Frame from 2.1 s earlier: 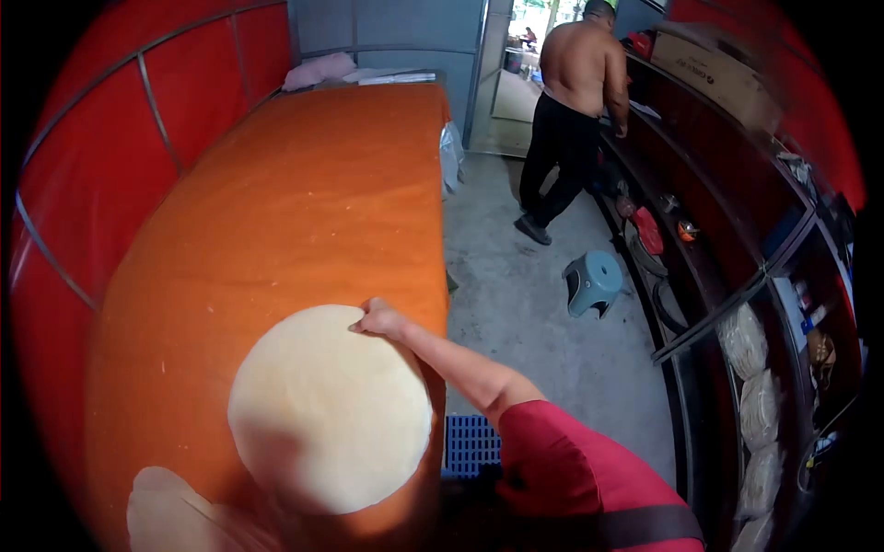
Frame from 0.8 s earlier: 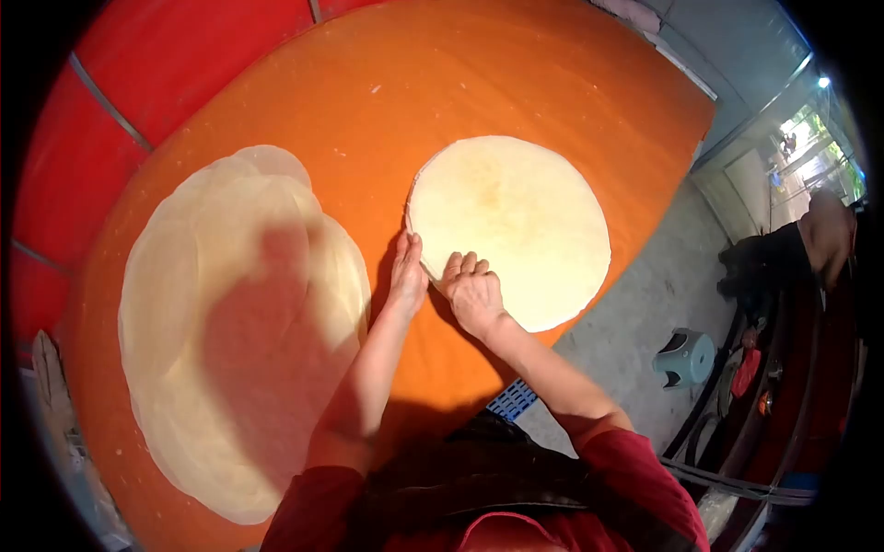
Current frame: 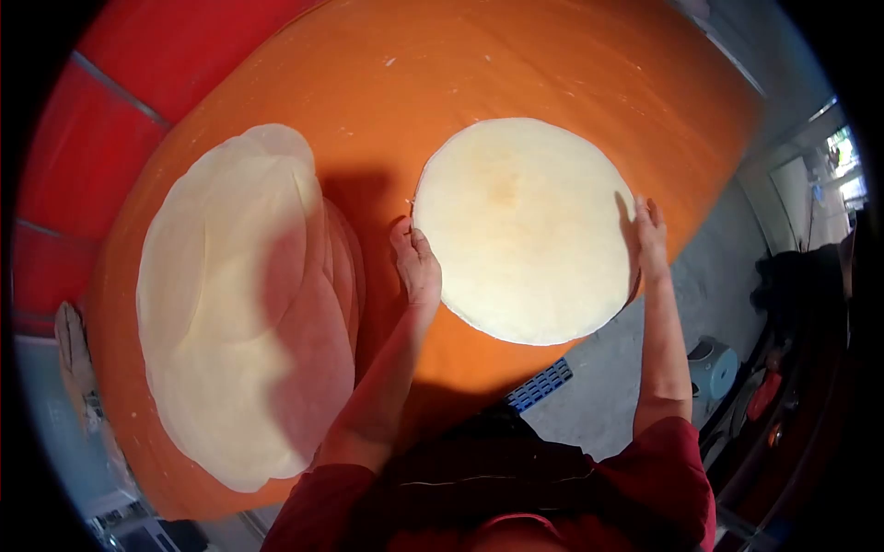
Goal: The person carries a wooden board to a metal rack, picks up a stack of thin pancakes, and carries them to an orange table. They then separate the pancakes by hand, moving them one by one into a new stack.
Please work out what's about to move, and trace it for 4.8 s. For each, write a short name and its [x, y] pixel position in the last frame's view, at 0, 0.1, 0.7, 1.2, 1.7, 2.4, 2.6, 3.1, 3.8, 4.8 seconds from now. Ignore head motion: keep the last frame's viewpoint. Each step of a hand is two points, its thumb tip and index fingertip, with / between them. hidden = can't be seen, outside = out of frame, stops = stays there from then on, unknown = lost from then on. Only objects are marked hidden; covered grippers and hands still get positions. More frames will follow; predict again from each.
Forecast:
stack of thin round pancakes: [525, 229] [525, 230] [524, 233] [517, 226] [455, 249] stops
bunch of thin round pancakes: hidden hidden hidden hidden hidden [117, 287] [192, 259] [194, 283] [216, 362] [158, 340]
left hand: [422, 236]/[417, 226] [421, 239]/[415, 228] [418, 236]/[406, 229] [412, 228]/[404, 235] [223, 353]/[225, 353] [236, 370]/[231, 352] [217, 371]/[217, 351] [212, 344]/[209, 325] [190, 414]/[204, 404] [190, 436]/[187, 417]
right hand: [645, 199]/[639, 199] [646, 195]/[637, 200] [629, 209]/[632, 208] [617, 215]/[624, 215] [469, 199]/[470, 192] [130, 255]/[127, 247] [217, 300]/[212, 292] [222, 331]/[213, 317] [256, 412]/[231, 394] [188, 370]/[175, 360]

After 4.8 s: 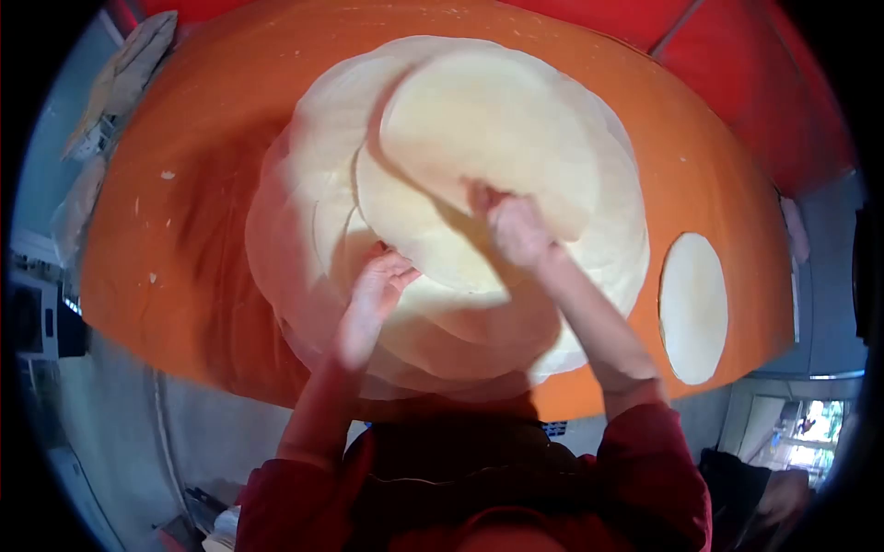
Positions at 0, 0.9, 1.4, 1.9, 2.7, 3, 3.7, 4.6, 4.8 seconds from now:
bunch of thin round pancakes: [489, 149] [622, 74] [615, 47] [470, 83] [588, 87] [579, 171] [597, 139] [490, 240] [519, 241]
left hand: [388, 280]/[399, 253] [476, 207]/[494, 208] [425, 144]/[433, 137] [411, 132]/[421, 131] [485, 163]/[490, 166] [512, 201]/[519, 206] [492, 173]/[514, 175] [375, 247]/[380, 244] [418, 278]/[428, 271]
right hand: [495, 213]/[485, 187] [652, 118]/[637, 95] [648, 43]/[639, 30] [478, 137]/[474, 110] [629, 123]/[621, 114] [550, 226]/[560, 205] [686, 114]/[670, 116] [594, 274]/[594, 267] [612, 263]/[603, 253]

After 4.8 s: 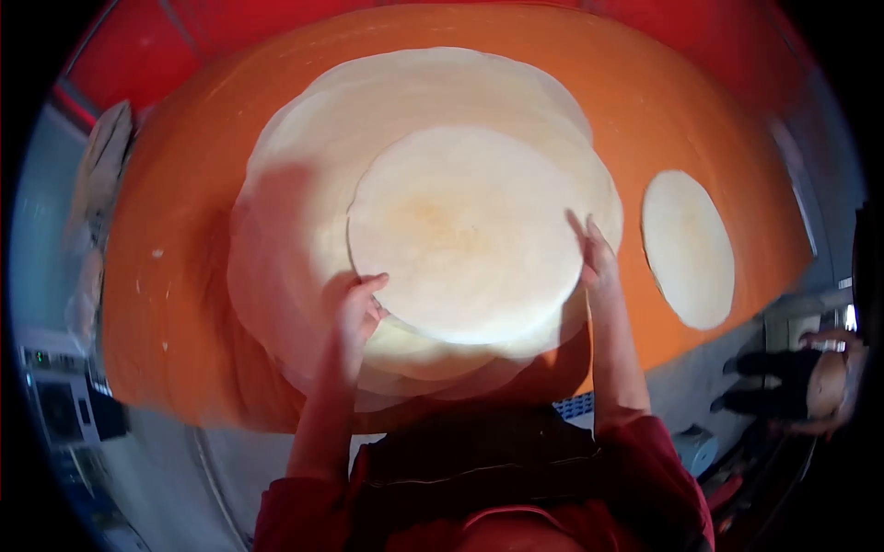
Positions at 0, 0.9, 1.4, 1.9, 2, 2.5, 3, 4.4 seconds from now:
bunch of thin round pancakes: [466, 232] [507, 244] [519, 238] [496, 245] [499, 238] [748, 234] [707, 264] [700, 250]
left hand: [372, 292]/[382, 283] [475, 228]/[460, 215] [489, 230]/[467, 218] [376, 244]/[360, 231] [392, 236]/[374, 219] [685, 179]/[673, 157] [659, 251]/[651, 244] [637, 203]/[631, 205]
right hand: [575, 227]/[566, 219] [562, 265]/[567, 254] [565, 271]/[572, 257] [560, 260]/[563, 251] [562, 255]/[565, 244] [749, 240]/[752, 228] [727, 274]/[727, 270] [736, 256]/[728, 255]

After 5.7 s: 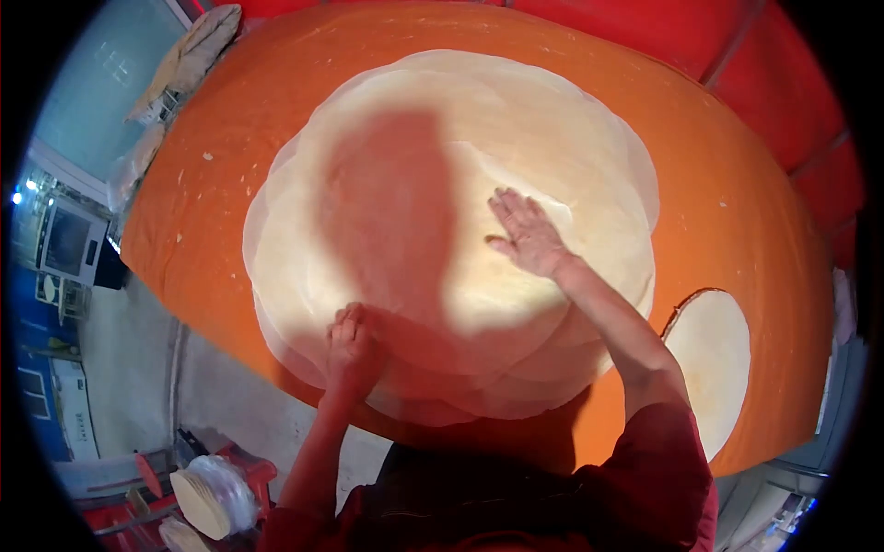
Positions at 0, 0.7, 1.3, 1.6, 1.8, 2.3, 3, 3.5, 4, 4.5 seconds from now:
bunch of thin round pancakes: hidden [420, 246] [392, 255] [404, 28] [365, 112] [371, 127] [491, 74] [513, 121] [549, 206] [539, 207]
left hand: [376, 339]/[368, 316] [354, 308]/[350, 287] [357, 300]/[352, 275] [342, 217]/[337, 211] [354, 203]/[351, 197] [333, 195]/[338, 165] [412, 174]/[421, 164] [427, 191]/[432, 179] [451, 241]/[461, 244] [403, 263]/[409, 237]

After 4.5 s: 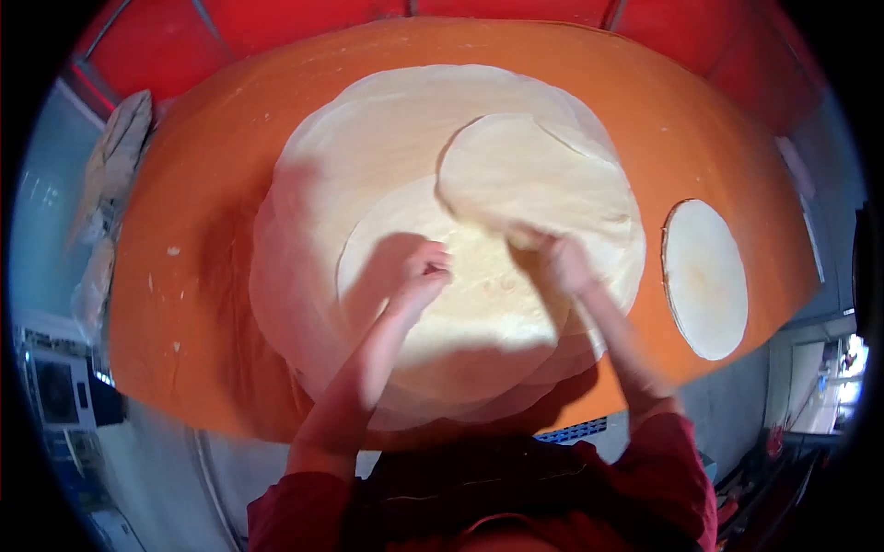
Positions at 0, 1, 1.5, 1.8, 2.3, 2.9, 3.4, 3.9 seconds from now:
bunch of thin round pancakes: [536, 186] [430, 246] [416, 42] [376, 158] [359, 150] [425, 206] [475, 247] [480, 266]
left hand: [439, 278]/[433, 253] [349, 292]/[371, 289] [359, 225]/[362, 232] [346, 207]/[353, 207] [326, 207]/[357, 199] [318, 290]/[345, 262] [352, 238]/[394, 237] [381, 237]/[396, 232]
right hand: [547, 238]/[539, 227] [494, 270]/[483, 250] [442, 83]/[421, 72] [391, 205]/[384, 196] [367, 227]/[370, 229] [585, 191]/[577, 183] [581, 264]/[576, 259] [588, 271]/[582, 265]

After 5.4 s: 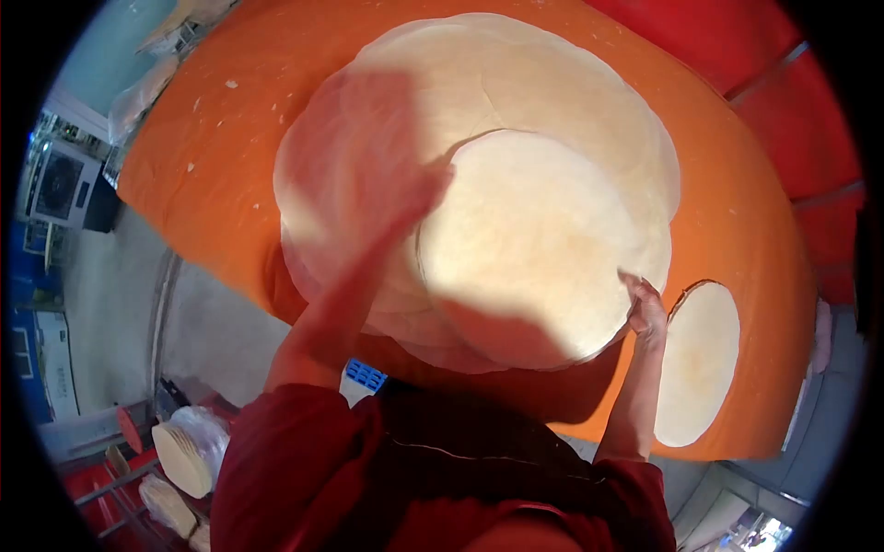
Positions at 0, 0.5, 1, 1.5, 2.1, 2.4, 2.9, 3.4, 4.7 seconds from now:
bunch of thin round pancakes: [528, 248] [532, 253] [530, 258] [537, 253] [522, 251] [523, 247] [505, 243] [502, 251] [493, 258]
left hand: [450, 179]/[439, 176] [457, 189]/[440, 179] [462, 205]/[457, 194] [472, 190]/[476, 187] [421, 208]/[424, 191] [408, 203]/[408, 197] [391, 234]/[413, 221] [404, 266]/[416, 262] [382, 262]/[379, 250]
right hand: [629, 282]/[629, 272] [632, 296]/[630, 284] [634, 296]/[632, 287] [629, 288]/[634, 282] [610, 296]/[608, 291] [608, 264]/[612, 256] [616, 259]/[611, 252] [609, 255]/[613, 247] [606, 259]/[608, 254]

